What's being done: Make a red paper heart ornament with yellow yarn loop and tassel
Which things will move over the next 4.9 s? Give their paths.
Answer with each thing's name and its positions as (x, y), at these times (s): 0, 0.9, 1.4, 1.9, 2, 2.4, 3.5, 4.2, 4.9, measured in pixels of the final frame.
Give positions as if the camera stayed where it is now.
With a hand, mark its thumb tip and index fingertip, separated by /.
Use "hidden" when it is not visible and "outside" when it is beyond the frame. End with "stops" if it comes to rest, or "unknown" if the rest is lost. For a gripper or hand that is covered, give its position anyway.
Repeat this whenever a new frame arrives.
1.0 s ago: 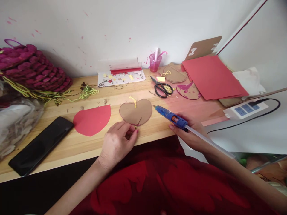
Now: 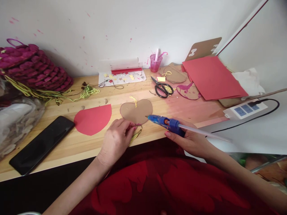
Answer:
blue hot glue gun: (166, 123) (167, 123) (166, 123) (163, 126) (163, 126) (159, 123) stops
left hand: (134, 126)/(133, 128) (135, 132)/(142, 126) (131, 135)/(143, 127) (128, 134)/(141, 127) stops
right hand: (165, 132)/(164, 126) (165, 131)/(165, 125) (164, 132)/(163, 125) (161, 134)/(162, 131) (160, 134)/(160, 130) (157, 131)/(154, 130) (155, 128)/(154, 129) (155, 127)/(157, 129) (155, 129)/(153, 130)

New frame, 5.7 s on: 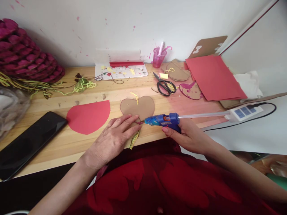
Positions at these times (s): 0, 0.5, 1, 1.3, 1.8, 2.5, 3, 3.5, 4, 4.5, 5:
blue hot glue gun: (164, 121) (162, 118) (162, 118) (162, 117) (163, 118) (163, 114) (164, 118) (162, 115) (165, 112) (161, 118) (159, 115)
right hand: (162, 127)/(165, 132) (160, 124)/(168, 132) (160, 125)/(166, 132) (160, 124)/(166, 131) (162, 125)/(167, 132) (160, 120)/(166, 129) (162, 125)/(169, 133) (160, 121)/(167, 131) (162, 119)/(168, 126) (158, 124)/(167, 130) (157, 122)/(161, 126)

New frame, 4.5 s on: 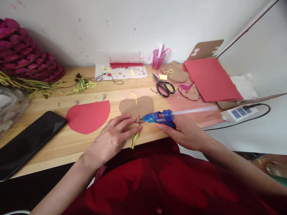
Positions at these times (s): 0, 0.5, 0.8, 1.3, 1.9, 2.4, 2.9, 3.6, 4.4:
blue hot glue gun: (160, 118) (159, 115) (158, 115) (160, 117) (161, 109) stops
right hand: (158, 124)/(166, 130) (157, 122)/(160, 126) (157, 121)/(158, 123) (159, 124)/(164, 130) (158, 115)/(162, 125) stops

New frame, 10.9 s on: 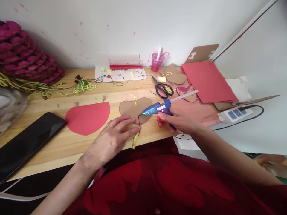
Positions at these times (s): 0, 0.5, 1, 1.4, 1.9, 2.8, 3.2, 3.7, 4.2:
blue hot glue gun: (159, 109) (160, 109) (164, 101) (176, 99) (192, 99) (183, 100) (166, 90) (160, 90) (157, 91)
rounded red paper cutout: (88, 118) (88, 118) (88, 118) (88, 118) (93, 115) (114, 114) (143, 114) (138, 113) (137, 111)
left hand: (127, 133)/(140, 128) (125, 133)/(139, 128) (126, 133)/(139, 126) (122, 123)/(124, 111) (92, 117)/(92, 107) (117, 115)/(114, 104) (138, 113)/(135, 103) (128, 105)/(126, 102) (125, 104)/(123, 101)
right hand: (156, 114)/(162, 123) (155, 114)/(161, 123) (160, 106)/(162, 115) (175, 99)/(168, 109) (187, 107)/(190, 98) (174, 109)/(171, 107) (152, 106)/(158, 99) (151, 104)/(154, 97) (150, 103)/(152, 96)

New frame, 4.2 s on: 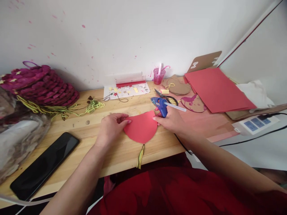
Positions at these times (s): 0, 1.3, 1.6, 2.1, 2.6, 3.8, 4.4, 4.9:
left hand: (130, 120)/(128, 117) (130, 119)/(127, 118) (130, 119)/(127, 119) (130, 119)/(127, 119) (130, 119)/(127, 119) (127, 118)/(126, 116) (144, 118)/(143, 113) (131, 136)/(127, 121)
right hand: (154, 118)/(156, 110) (153, 117)/(154, 109) (153, 117)/(154, 107) (153, 117)/(154, 108) (153, 116)/(154, 108) (154, 115)/(155, 109) (155, 112)/(157, 107) (156, 111)/(157, 105)

